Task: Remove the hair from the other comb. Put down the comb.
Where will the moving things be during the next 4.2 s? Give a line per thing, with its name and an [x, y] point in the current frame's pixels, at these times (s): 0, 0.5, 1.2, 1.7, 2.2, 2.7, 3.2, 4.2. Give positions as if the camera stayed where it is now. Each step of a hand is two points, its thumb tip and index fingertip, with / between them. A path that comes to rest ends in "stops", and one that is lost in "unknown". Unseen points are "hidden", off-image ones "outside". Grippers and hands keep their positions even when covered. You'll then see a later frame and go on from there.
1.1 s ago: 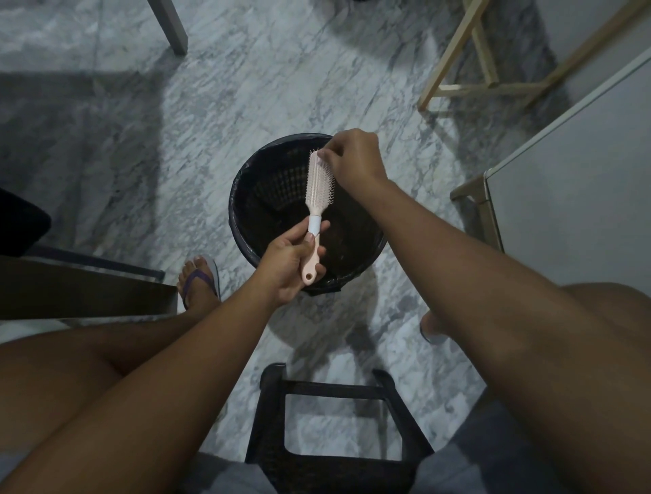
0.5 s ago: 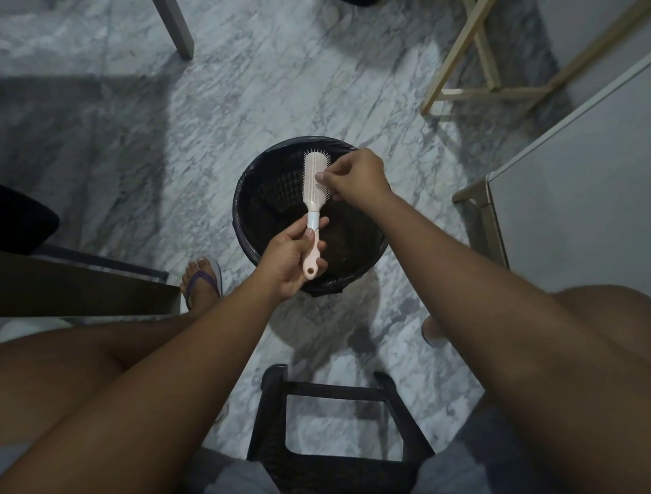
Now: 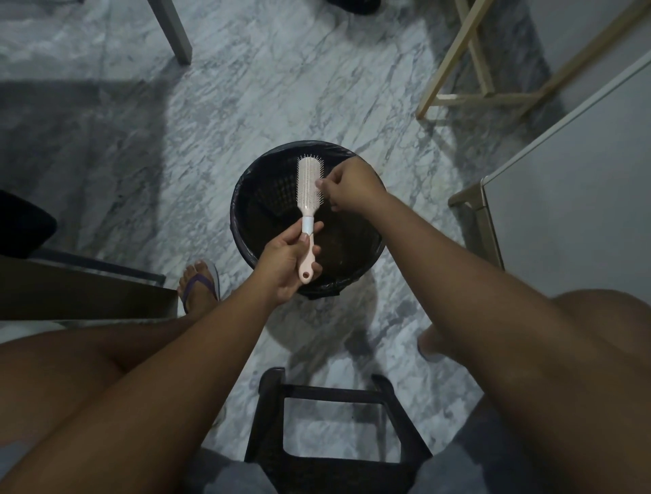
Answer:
pink hairbrush: [308, 214] [312, 212] [297, 212] [304, 218] [351, 151] hidden hidden hidden
left hand: [308, 237]/[317, 219] [312, 235]/[319, 216] [298, 233]/[306, 222] [306, 235]/[312, 230] [352, 171]/[361, 165] unknown
right hand: [321, 178]/[329, 195] [311, 190]/[330, 202] [338, 176]/[354, 167] [331, 182]/[347, 177] [399, 86]/[411, 94] unknown

